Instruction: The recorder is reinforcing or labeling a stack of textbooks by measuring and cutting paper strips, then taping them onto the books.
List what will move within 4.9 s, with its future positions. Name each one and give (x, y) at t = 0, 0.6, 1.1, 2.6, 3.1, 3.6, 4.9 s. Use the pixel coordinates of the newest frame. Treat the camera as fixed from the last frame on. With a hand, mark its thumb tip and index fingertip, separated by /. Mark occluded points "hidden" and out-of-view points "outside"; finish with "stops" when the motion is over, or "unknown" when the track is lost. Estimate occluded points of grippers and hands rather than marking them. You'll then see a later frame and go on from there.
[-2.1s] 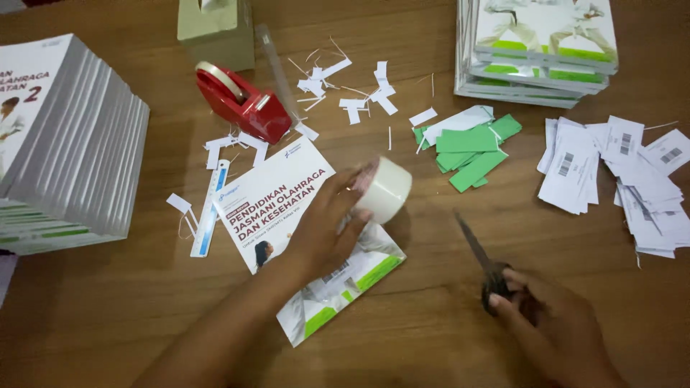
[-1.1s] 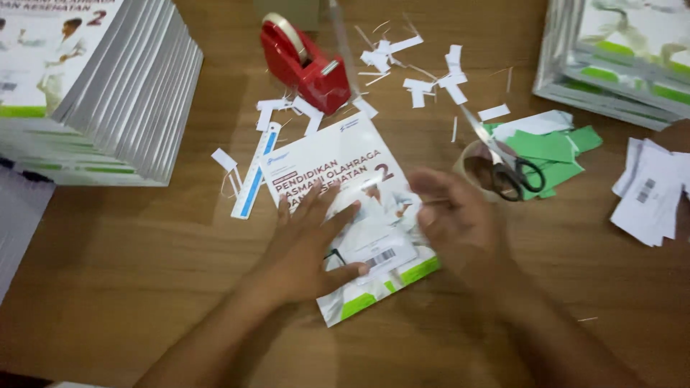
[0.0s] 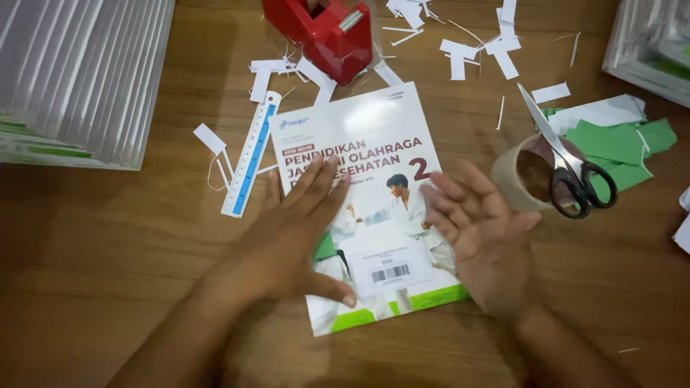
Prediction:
left hand: (348, 310)/(348, 179) (394, 299)/(395, 212) (382, 296)/(382, 211) (346, 263)/(323, 209) (340, 254)/(335, 215) (442, 377)/(407, 243) (309, 251)/(296, 223)
right hand: (532, 213)/(464, 163) (485, 222)/(443, 193) (467, 222)/(433, 195) (394, 247)/(430, 197) (421, 238)/(418, 209) (446, 229)/(450, 204) (406, 259)/(421, 223)

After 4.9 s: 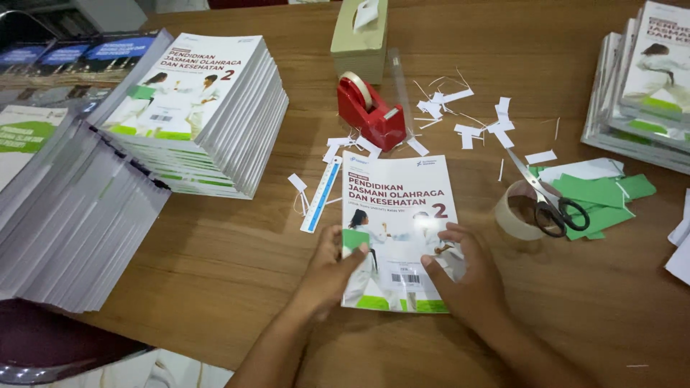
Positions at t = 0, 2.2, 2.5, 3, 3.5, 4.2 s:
white sports textbook with barcode label: (398, 230) (357, 94) (218, 65) (200, 68) (199, 77) (199, 77)
left hand: (360, 247)/(352, 233) (190, 153)/(130, 149) (181, 150)/(129, 146) (179, 147)/(119, 143) (188, 149)/(126, 144) (189, 153)/(125, 149)
right hand: (430, 262)/(441, 237) (368, 126)/(372, 114) (188, 63)/(200, 62) (166, 100)/(186, 65) (148, 127)/(146, 101) (284, 207)/(272, 160)

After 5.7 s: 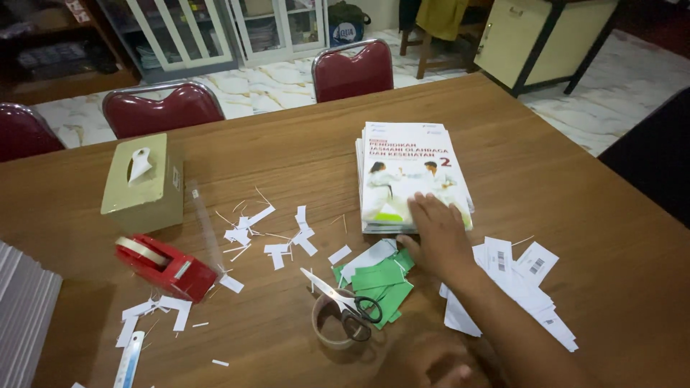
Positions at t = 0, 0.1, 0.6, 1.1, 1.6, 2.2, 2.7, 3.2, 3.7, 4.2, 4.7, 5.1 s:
white sports textbook: (412, 172) (415, 185) (436, 197) outside outside outside outside stops
green paper strip: hidden hidden hidden hidden hidden hidden (378, 291) (378, 291) (387, 300) (408, 304) (287, 354) (251, 352)
left hand: (462, 372)/(458, 347) (452, 367)/(451, 344) (411, 382)/(409, 364) outside outside outside outside outside/(373, 369) outside/(369, 378) outside (304, 350)/(311, 350) (277, 349)/(278, 342)
right hand: (404, 237)/(412, 200) (421, 246)/(417, 218) (469, 226)/(456, 197) outside outside outside (400, 311)/(410, 298) (412, 308)/(419, 302) (423, 305)/(428, 301) (438, 310)/(446, 307) (350, 337)/(352, 327) (351, 342)/(359, 329)

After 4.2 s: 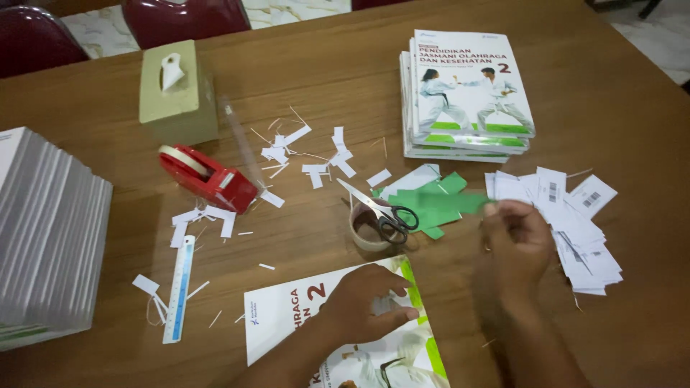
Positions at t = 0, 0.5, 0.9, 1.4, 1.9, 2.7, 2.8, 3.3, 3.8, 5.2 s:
black-handled scissors: (384, 213) (384, 213) (381, 216) (343, 182) (300, 227) (293, 215) (293, 215) (298, 214) (295, 214) (394, 158)
green paper strip: (455, 203) (333, 242) (303, 233) (230, 206) (212, 193) (217, 200) (217, 200) (215, 201) (216, 203) (278, 191)
left hand: (410, 316)/(405, 287) (349, 240)/(354, 243) (326, 233)/(326, 228) (265, 197)/(255, 193) (252, 189)/(240, 184) (251, 191)/(242, 187) (251, 191)/(242, 187) (253, 191)/(239, 188) (252, 194)/(240, 191) (280, 201)/(276, 198)
right hand: (484, 213)/(492, 209) (392, 233)/(394, 225) (391, 240)/(397, 232) (327, 219)/(324, 190) (264, 270)/(282, 229) (262, 263)/(279, 243) (263, 264)/(279, 243) (271, 265)/(282, 240) (269, 264)/(284, 248) (334, 196)/(345, 180)

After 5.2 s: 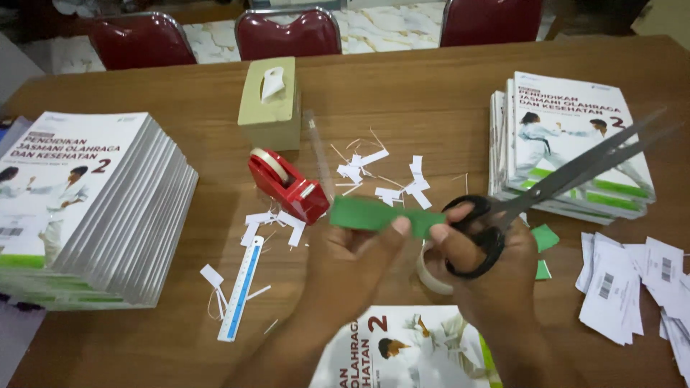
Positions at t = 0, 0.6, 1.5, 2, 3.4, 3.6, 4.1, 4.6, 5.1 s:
black-handled scissors: (517, 205) (355, 244) (348, 262) (344, 268) (335, 241) stops
white sports textbook: (408, 350) (408, 350) (408, 350) (408, 350) (385, 316) (376, 311) stops
green paper strip: (386, 218) (370, 370) (371, 381) (371, 381) (352, 324) (377, 361) (405, 365) (413, 364) (414, 366)
blue and white ruler: (240, 289) (240, 289) (243, 297) (249, 284) (461, 326) (472, 314) (478, 343) (457, 372) (463, 369)
left hand: (398, 230)/(394, 226) (358, 369)/(358, 363) (229, 343)/(221, 326) (232, 337)/(219, 303) outside/(365, 335) outside/(384, 356) (409, 387)/(404, 346) outside/(407, 340) outside/(413, 365)
right hand: (443, 233)/(455, 218) (371, 289)/(374, 250) (355, 288)/(358, 264) (343, 296)/(348, 265) (458, 348)/(462, 305) (475, 351)/(476, 316) (487, 369)/(470, 330) outside/(480, 363) outside/(481, 360)

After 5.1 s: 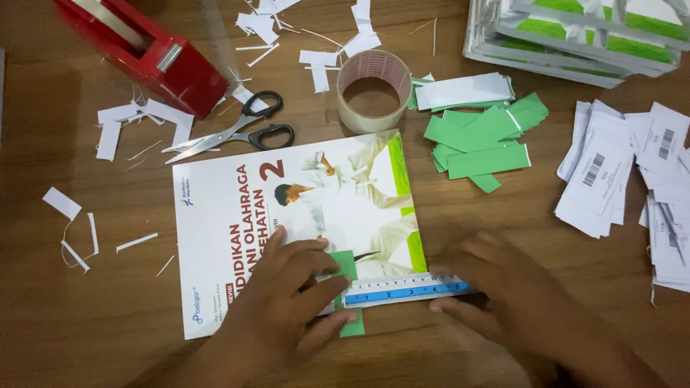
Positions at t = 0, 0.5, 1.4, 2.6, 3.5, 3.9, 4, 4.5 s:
left hand: (350, 323)/(348, 290) (350, 324)/(349, 279) (346, 322)/(340, 279) (345, 332)/(344, 281) stops
right hand: (439, 312)/(433, 272) (442, 310)/(434, 275) (446, 310)/(436, 276) (450, 319)/(439, 285) stops

